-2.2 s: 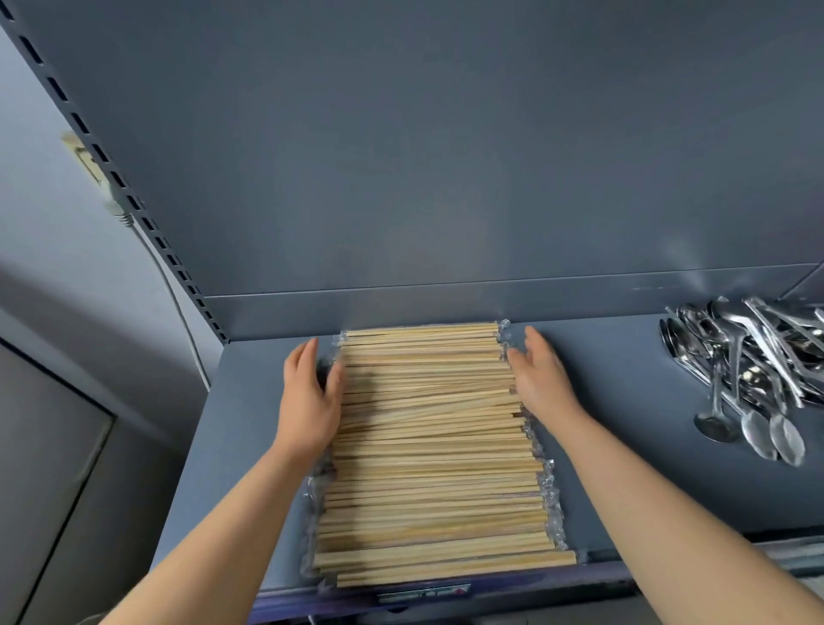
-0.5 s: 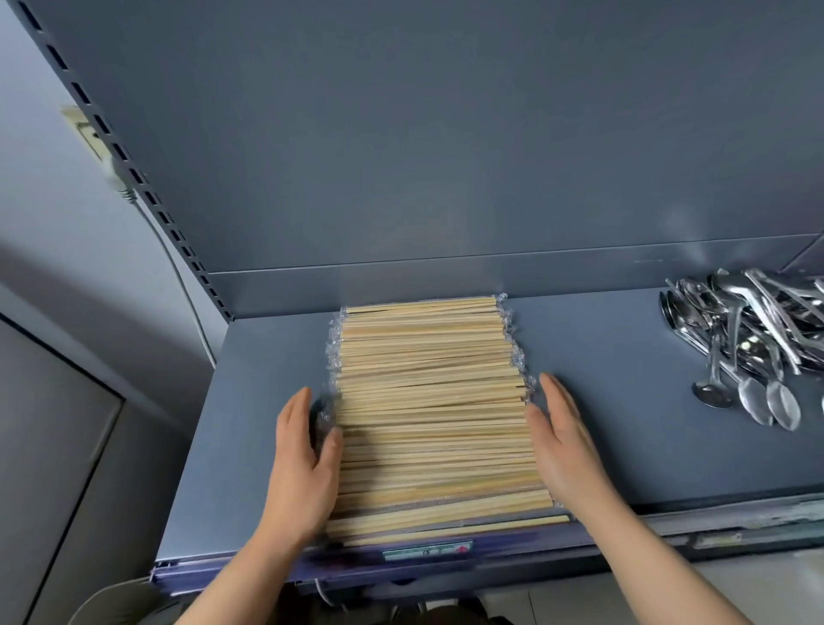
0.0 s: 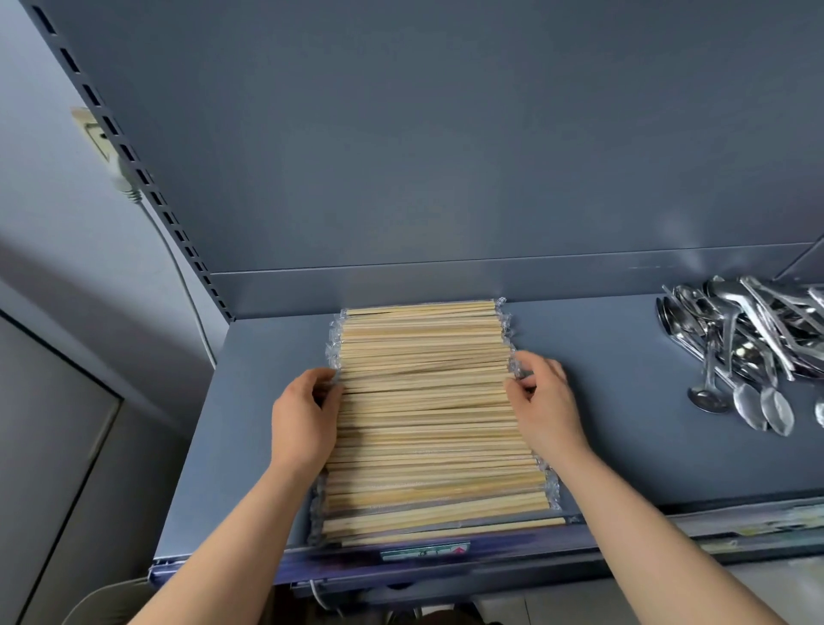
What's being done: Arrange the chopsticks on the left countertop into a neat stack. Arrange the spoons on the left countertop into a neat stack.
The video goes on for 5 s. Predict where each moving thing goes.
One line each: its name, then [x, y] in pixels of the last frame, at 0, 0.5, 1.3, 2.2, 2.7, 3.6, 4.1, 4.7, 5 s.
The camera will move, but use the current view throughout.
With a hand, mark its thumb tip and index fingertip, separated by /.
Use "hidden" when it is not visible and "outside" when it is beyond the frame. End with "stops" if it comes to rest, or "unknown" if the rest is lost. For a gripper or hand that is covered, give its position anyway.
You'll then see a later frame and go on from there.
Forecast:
wrapped wooden chopsticks: [431, 419] [429, 414] outside stops
nested stack of steel spoons: hidden hidden hidden [704, 357] [697, 312] [761, 295] [695, 326] [701, 352] [699, 353]
steel spoon: hidden hidden hidden [771, 313] [811, 300] [775, 299] hidden hidden hidden
steel spoon: hidden hidden hidden hidden hidden hidden [788, 326] [772, 323] [770, 330]
left hand: [336, 384]/[333, 370] [331, 393]/[317, 365] [383, 389]/[379, 361] [743, 341]/[716, 334] [701, 302]/[693, 319] [800, 311]/[794, 314] [679, 286]/[689, 292] [741, 334]/[723, 340] [731, 332]/[718, 334]
right hand: [511, 380]/[512, 351] [517, 384]/[518, 360] [560, 399]/[561, 375] [765, 324]/[782, 334] [821, 290]/[819, 292] [792, 305]/[783, 305] [800, 310]/[790, 318] [756, 324]/[801, 322] [757, 332]/[777, 340]

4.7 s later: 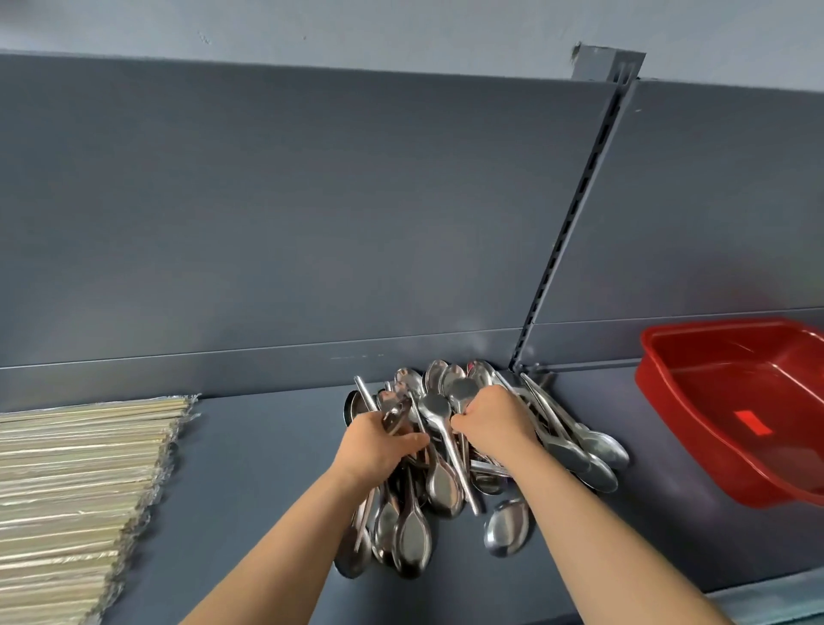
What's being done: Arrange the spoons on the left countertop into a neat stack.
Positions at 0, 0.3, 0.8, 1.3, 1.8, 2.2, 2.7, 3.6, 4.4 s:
nested stack of steel spoons: [381, 457] [377, 459] [379, 459] [399, 442] [383, 456] [364, 487] [344, 498] [373, 476] [356, 480]
steel spoon: [463, 419] [459, 428] [441, 417] [420, 429] hidden hidden hidden hidden hidden
steel spoon: hidden hidden hidden hidden [434, 418] [426, 408] [428, 427] [436, 409] [375, 468]
left hand: [423, 434]/[411, 440] [413, 432]/[404, 434] [394, 408]/[399, 415] [399, 398]/[412, 408] [366, 397]/[387, 419] [395, 443]/[393, 454] [380, 458]/[366, 468] [378, 409]/[383, 425] [336, 418]/[353, 428]
right hand: [459, 418]/[479, 420] [449, 429]/[462, 440] [432, 423]/[435, 415] [417, 437]/[412, 437] [419, 434]/[418, 445] [459, 416]/[471, 435] [411, 440]/[436, 448] [422, 416]/[411, 413] [416, 445]/[371, 446]

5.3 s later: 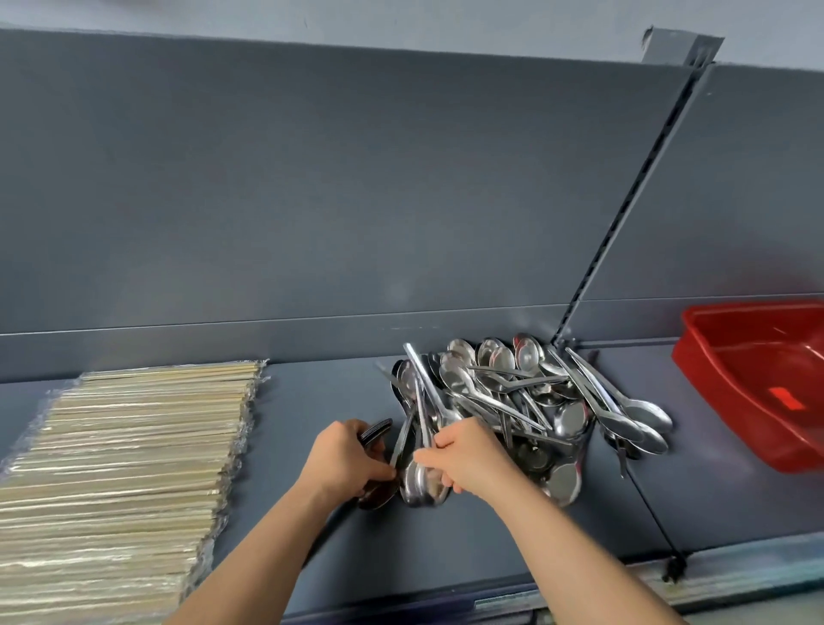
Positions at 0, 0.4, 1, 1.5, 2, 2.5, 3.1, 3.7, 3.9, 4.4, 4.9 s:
nested stack of steel spoons: [350, 477] [318, 495] [300, 507] [333, 476] [323, 463] [342, 456] [337, 444] [333, 444] [338, 446] [416, 425] [405, 443]
steel spoon: [397, 454] [385, 460] [385, 460] [421, 417] [404, 432] [413, 423] [392, 422] hidden hidden hidden hidden
steel spoon: [422, 445] [431, 448] [448, 401] [440, 407] [456, 465] [436, 418] [395, 422] hidden hidden hidden hidden
left hand: [390, 474]/[375, 455] [378, 493]/[351, 473] [349, 484]/[346, 482] [377, 435]/[374, 439] [363, 431]/[363, 428] [371, 420]/[372, 419] [360, 395]/[361, 403] [332, 386]/[337, 402] [349, 393]/[347, 407] [406, 371]/[418, 384] [450, 432]/[424, 421]
right hand: [422, 457]/[441, 470] [412, 456]/[443, 453] [440, 409]/[430, 423] [418, 425]/[411, 419] [455, 421]/[457, 419] [467, 395]/[472, 397] [438, 431]/[441, 431] [404, 418]/[416, 415] [414, 415]/[415, 416] [507, 384]/[505, 395] [493, 380]/[483, 370]

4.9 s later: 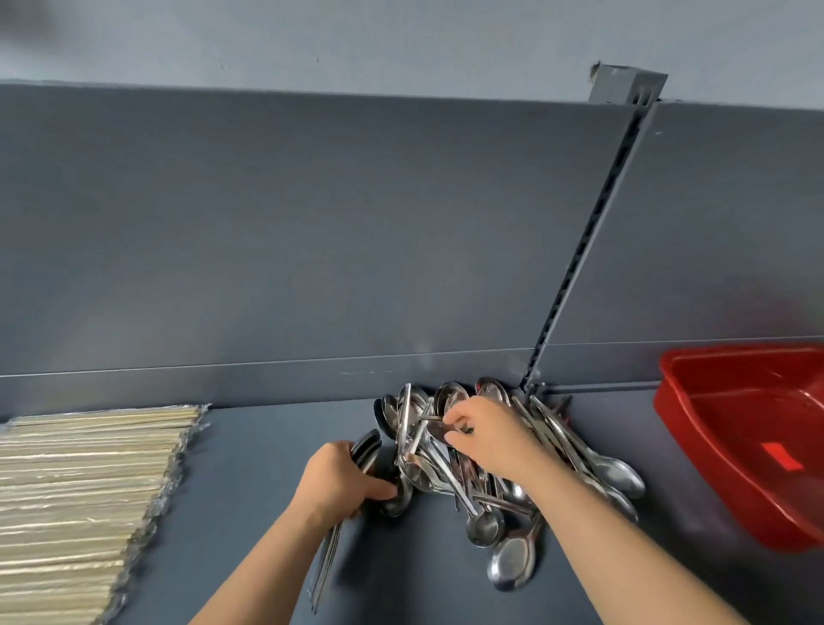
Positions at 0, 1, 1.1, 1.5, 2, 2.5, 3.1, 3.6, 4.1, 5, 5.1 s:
nested stack of steel spoons: [341, 505] [323, 492] [343, 487] [438, 480] [476, 478] [483, 473] [462, 489] [414, 478] [437, 489] [440, 468] [443, 460]
steel spoon: [457, 429] [399, 460] [416, 453] [439, 450] hidden hidden hidden hidden hidden hidden hidden
few steel spoons: [575, 461] [575, 461] [575, 461] [576, 463] [577, 466] [567, 406] [532, 429] [566, 423] [515, 430] [453, 439] hidden
left hand: [393, 493]/[366, 479] [362, 452]/[348, 450] [382, 432]/[365, 438] [438, 419]/[453, 432] [499, 428]/[479, 446] [484, 436]/[495, 440] [472, 441]/[477, 434] [428, 442]/[426, 435] [454, 445]/[455, 438] [403, 393]/[438, 415] [399, 388]/[439, 413]
right hand: [446, 432]/[438, 420] [428, 453]/[426, 452] [446, 446]/[439, 453] [504, 444]/[514, 473] [558, 434]/[585, 435] [582, 373]/[581, 393] [546, 412]/[550, 425] [578, 394]/[580, 395] [530, 408]/[536, 409] [485, 456]/[469, 458] [473, 466]/[461, 461]

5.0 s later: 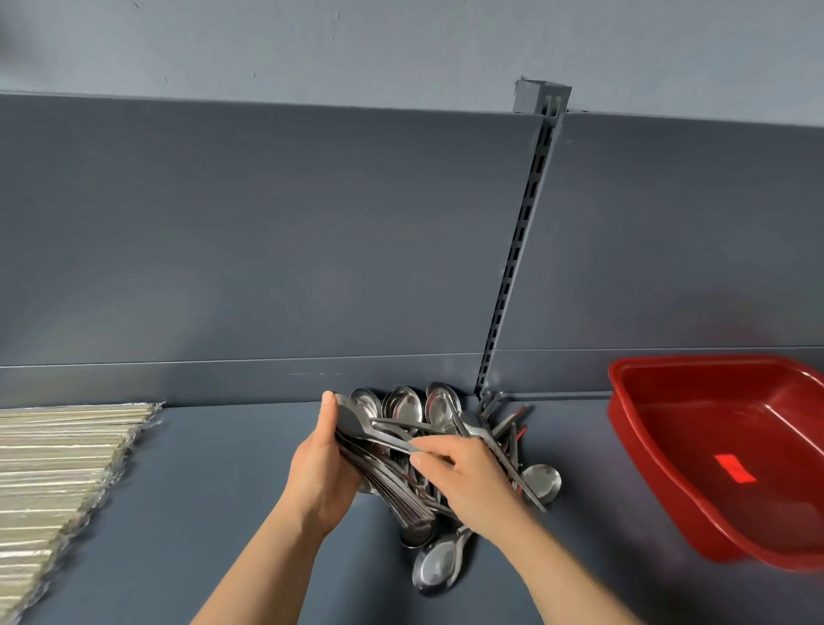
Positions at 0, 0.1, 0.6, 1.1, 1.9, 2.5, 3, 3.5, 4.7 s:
nested stack of steel spoons: [371, 466] [374, 459] [384, 448] [397, 441] [430, 490] [388, 507] [428, 490] [411, 499] [390, 546]
steel spoon: hidden hidden hidden hidden hidden [472, 433] [461, 447] [434, 472] hidden
steel spoon: hidden hidden hidden hidden hidden hidden hidden [504, 501] [416, 475]
left hand: [337, 391]/[376, 415] [334, 386]/[377, 413] [351, 388]/[365, 390] [377, 380]/[378, 380] [438, 409]/[430, 420] [398, 430]/[400, 432] [420, 416]/[426, 423] [397, 392]/[415, 422] [426, 439]/[425, 478]
right hand: [413, 455]/[399, 457] [402, 465]/[392, 460] [406, 470]/[392, 462] [421, 466]/[426, 489] [454, 469]/[449, 468] [465, 426]/[478, 444] [484, 441]/[466, 442] [555, 470]/[555, 484] [426, 455]/[419, 448]

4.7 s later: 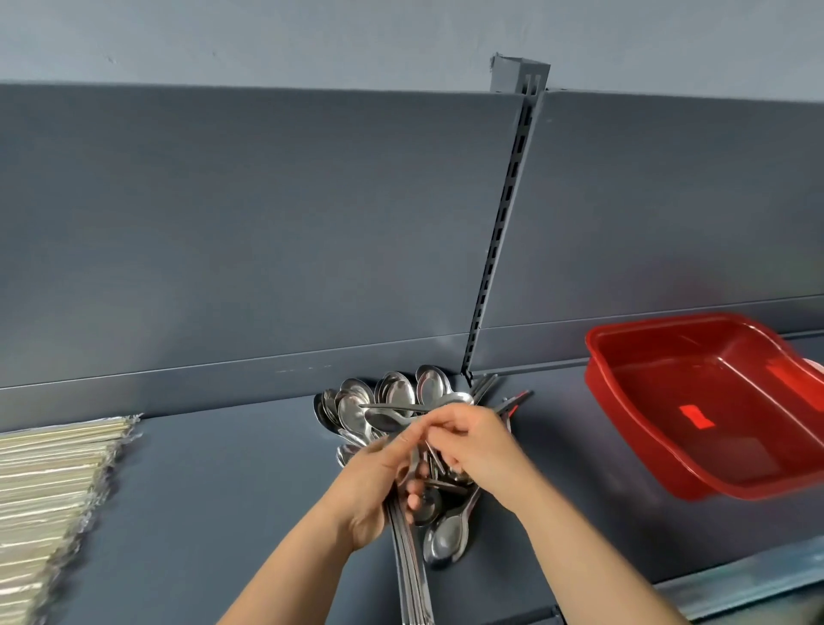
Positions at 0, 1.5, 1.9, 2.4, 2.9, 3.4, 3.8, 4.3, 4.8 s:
nested stack of steel spoons: [403, 528] [437, 534] [390, 611] [410, 580] [359, 567] [350, 556] [327, 561] [315, 546] [311, 538]
steel spoon: [418, 457] [444, 483] [400, 584] hidden hidden hidden hidden hidden hidden
steel spoon: [457, 522] hidden [462, 518] [411, 526] hidden hidden hidden hidden hidden
steel spoon: hidden hidden [386, 478] [386, 478] [390, 474] [376, 501] [341, 530] hidden hidden
steel spoon: hidden [414, 419] [414, 419] [414, 419] [414, 419] [414, 419] [414, 419] [406, 421] [371, 447]
left hand: [427, 423]/[428, 459] [401, 465]/[406, 465] [336, 501]/[344, 520] [398, 505]/[388, 502] [337, 500]/[335, 495] [333, 479]/[328, 492] [293, 513]/[292, 493] [309, 468]/[309, 470] [301, 462]/[302, 465]
right hand: [425, 437]/[418, 432] [480, 465]/[482, 478] [475, 500]/[460, 495] [430, 530]/[421, 534] [445, 488]/[433, 496] [437, 511]/[426, 517] [414, 479]/[415, 501] [427, 413]/[421, 413] [344, 470]/[384, 453]

